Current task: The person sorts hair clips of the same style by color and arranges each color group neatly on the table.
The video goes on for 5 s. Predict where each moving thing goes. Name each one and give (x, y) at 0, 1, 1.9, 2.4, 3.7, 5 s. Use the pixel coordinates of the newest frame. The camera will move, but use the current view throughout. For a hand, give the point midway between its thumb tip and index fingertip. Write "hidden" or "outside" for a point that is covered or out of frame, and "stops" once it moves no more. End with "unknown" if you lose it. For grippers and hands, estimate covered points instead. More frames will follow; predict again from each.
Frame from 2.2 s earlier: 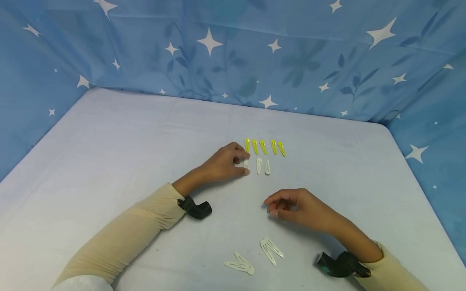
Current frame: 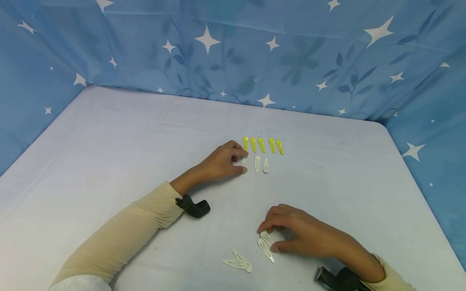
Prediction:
white snap hair clip: (269, 240) (272, 231) (272, 221) (277, 206) (280, 174) (276, 163)
right hand: (268, 243) (272, 231) (273, 219) (278, 204) (282, 172) (281, 162)

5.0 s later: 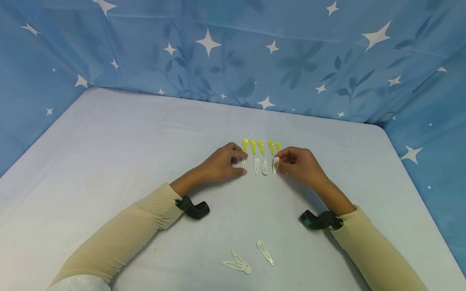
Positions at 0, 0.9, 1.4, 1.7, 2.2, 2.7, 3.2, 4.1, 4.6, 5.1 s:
white snap hair clip: (265, 252) (265, 252) (265, 252) (265, 252) (265, 252) (265, 252) (265, 252) (265, 252) (262, 247) (261, 239)
right hand: (280, 163) (280, 165) (281, 161) (282, 159) (281, 164) (275, 183) (268, 213) (263, 254) (262, 253) (260, 242)

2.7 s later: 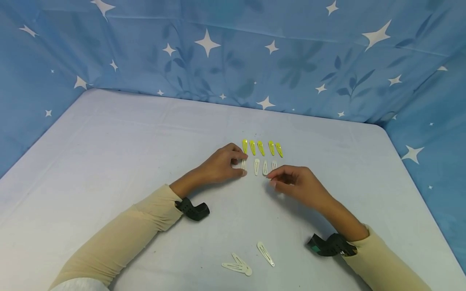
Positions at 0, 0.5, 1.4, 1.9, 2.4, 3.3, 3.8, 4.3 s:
white snap hair clip: (266, 254) (266, 254) (266, 254) (262, 248) (261, 240) (268, 225) (279, 203) (285, 188)
right hand: (275, 183) (268, 214) (263, 255) (262, 254) (260, 243) (270, 221) (281, 199) (288, 183)

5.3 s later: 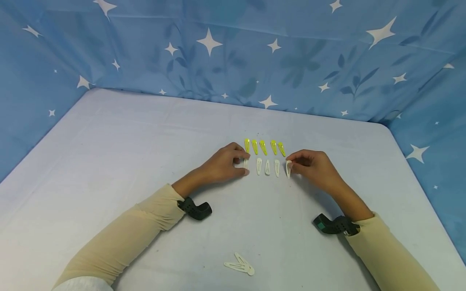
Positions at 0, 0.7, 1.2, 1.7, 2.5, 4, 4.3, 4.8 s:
right hand: (292, 165) (291, 164) (292, 165) (292, 162) (279, 173) (237, 252) (236, 260) (235, 266)

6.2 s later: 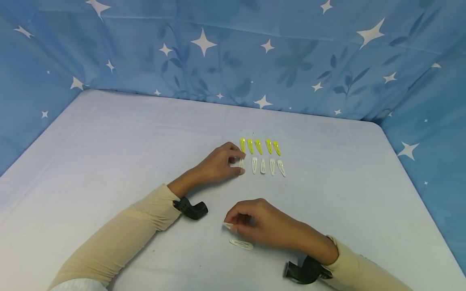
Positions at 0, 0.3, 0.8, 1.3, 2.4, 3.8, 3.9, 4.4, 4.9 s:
white snap hair clip: (229, 226) (235, 216) (246, 202) (254, 193) (281, 166) (291, 168) stops
right hand: (232, 228) (234, 216) (246, 200) (254, 191) (285, 164) (296, 164) (296, 164) (289, 162) (270, 178)

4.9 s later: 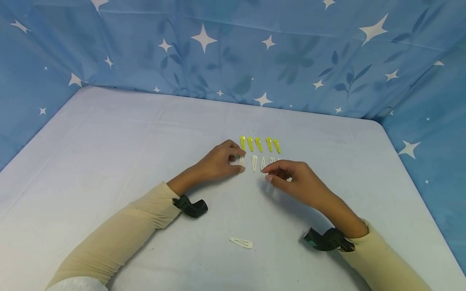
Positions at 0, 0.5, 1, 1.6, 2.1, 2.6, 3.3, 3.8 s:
white snap hair clip: (241, 242) (241, 242) (241, 242) (241, 242) (241, 242) (237, 239) (240, 232) (243, 231)
right hand: (270, 176) (254, 198) (246, 215) (240, 235) (238, 242) (238, 238) (239, 235) (240, 230)

